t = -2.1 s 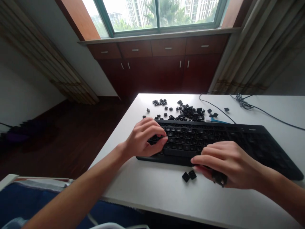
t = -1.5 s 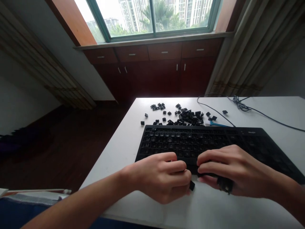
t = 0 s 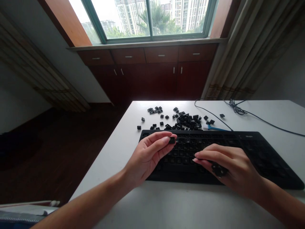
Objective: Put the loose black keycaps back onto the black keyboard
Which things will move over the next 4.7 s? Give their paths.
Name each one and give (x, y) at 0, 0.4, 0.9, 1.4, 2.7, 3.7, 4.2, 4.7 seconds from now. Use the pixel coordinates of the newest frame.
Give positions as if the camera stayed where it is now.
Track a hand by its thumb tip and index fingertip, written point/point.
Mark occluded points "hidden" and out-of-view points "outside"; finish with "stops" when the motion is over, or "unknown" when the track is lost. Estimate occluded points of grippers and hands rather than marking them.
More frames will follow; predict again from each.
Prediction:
small black tool with metal tip: (219, 170) (219, 170) (217, 170) (217, 170) (214, 175) (208, 182) (183, 172) (181, 172)
black keycap: (172, 140) (170, 137) (172, 138) (172, 139) (165, 132) hidden hidden hidden
black keycap: (195, 157) (196, 154) (195, 153) (194, 158) (191, 158) (172, 160) (163, 161) (163, 161)
left hand: (168, 139)/(171, 134) (169, 140)/(171, 133) (170, 141)/(173, 135) (173, 145)/(174, 134) (163, 131)/(168, 132) (148, 120)/(151, 118) stops
right hand: (204, 163)/(197, 158) (204, 163)/(199, 160) (204, 162)/(194, 152) (201, 164)/(196, 157) (205, 164)/(190, 159) (199, 172)/(188, 171) (178, 166)/(165, 165) (172, 168)/(162, 159)

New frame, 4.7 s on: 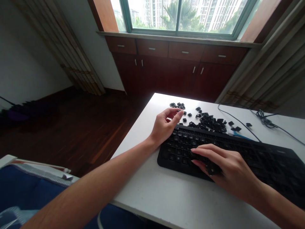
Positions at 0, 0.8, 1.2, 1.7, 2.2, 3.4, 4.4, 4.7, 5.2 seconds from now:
small black tool with metal tip: (213, 169) (209, 168) (209, 169) (214, 166) (210, 168) (250, 142) (224, 137) (214, 143) (241, 154)
black keycap: hidden hidden hidden hidden hidden hidden (195, 125) (198, 134) hidden
left hand: (184, 112)/(183, 112) (184, 113)/(183, 112) (185, 113)/(183, 112) (185, 113)/(183, 112) (185, 113)/(184, 113) (184, 113)/(183, 113) (191, 128)/(191, 118) (193, 136)/(193, 128) (195, 159)/(198, 145)
right hand: (200, 163)/(193, 152) (198, 162)/(193, 155) (198, 163)/(190, 154) (203, 160)/(195, 156) (207, 161)/(194, 156) (216, 135)/(234, 159) (207, 130)/(204, 125) (202, 140)/(195, 129) (228, 149)/(221, 140)

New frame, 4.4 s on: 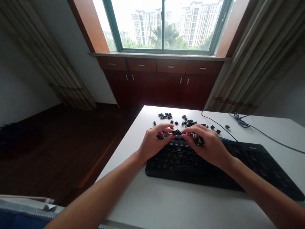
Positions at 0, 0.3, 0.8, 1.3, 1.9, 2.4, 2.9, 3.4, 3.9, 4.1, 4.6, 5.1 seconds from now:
small black tool with metal tip: (199, 141) (193, 147) (216, 154) (217, 155) (208, 158) (217, 155) (217, 167) (201, 163) (203, 164) (201, 165) (203, 165) (217, 131)
black keycap: (177, 132) (180, 141) hidden hidden hidden (200, 148) (196, 151) (186, 155) hidden hidden hidden hidden
left hand: (175, 135)/(173, 127) (176, 143)/(176, 135) (180, 165)/(182, 151) (181, 171)/(187, 153) (185, 169)/(187, 150) (196, 152)/(197, 147) (195, 151)/(197, 148) (170, 129)/(167, 133) (172, 132)/(168, 136) (173, 132)/(169, 137) (173, 132)/(169, 137) (169, 127)/(169, 134)
right hand: (185, 136)/(183, 132) (183, 146)/(177, 137) (206, 151)/(200, 143) (207, 151)/(201, 144) (198, 155)/(192, 148) (200, 156)/(204, 150) (202, 158)/(198, 149) (193, 158)/(188, 158) (196, 159)/(188, 157) (195, 160)/(188, 157) (193, 160)/(187, 156) (192, 123)/(204, 148)

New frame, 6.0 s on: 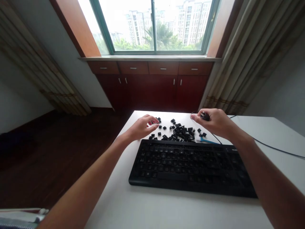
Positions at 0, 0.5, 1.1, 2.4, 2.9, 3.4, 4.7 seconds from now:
small black tool with metal tip: (205, 116) (208, 123) (205, 125) (217, 135) (215, 135) (221, 136) (247, 155)
left hand: (159, 125)/(159, 124) (173, 136)/(175, 136) (175, 139)/(176, 136) unknown
right hand: (192, 117)/(200, 123) (203, 127)/(204, 129) (201, 130)/(201, 129) (213, 138)/(210, 135) (214, 137)/(207, 133) (215, 137)/(212, 134) (235, 146)/(219, 148)

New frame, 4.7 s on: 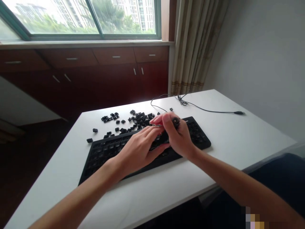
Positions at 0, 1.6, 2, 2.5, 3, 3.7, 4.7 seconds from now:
small black tool with metal tip: (175, 123) hidden (172, 167) (172, 167) (174, 167) (147, 141) (183, 104)
right hand: (163, 118)/(156, 124) outside outside outside (272, 219)/(280, 213) (135, 151)/(133, 146) (177, 104)/(178, 103)

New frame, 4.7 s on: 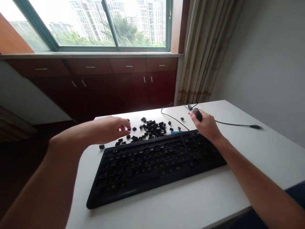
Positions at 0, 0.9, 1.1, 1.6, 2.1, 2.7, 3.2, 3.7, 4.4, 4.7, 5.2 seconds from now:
small black tool with metal tip: (197, 114) (185, 115) (185, 115) (181, 117) (181, 113) (174, 122) (174, 122) (175, 120) (166, 118) (154, 121) (151, 127)
right hand: (191, 114)/(190, 113) (182, 122)/(186, 119) (182, 122)/(186, 120) (180, 123)/(181, 121) (178, 120)/(182, 118) (173, 128)/(176, 127) (174, 127)/(176, 127) (172, 126)/(175, 125) (160, 129)/(162, 124) (142, 136)/(139, 126) (141, 135)/(141, 129)

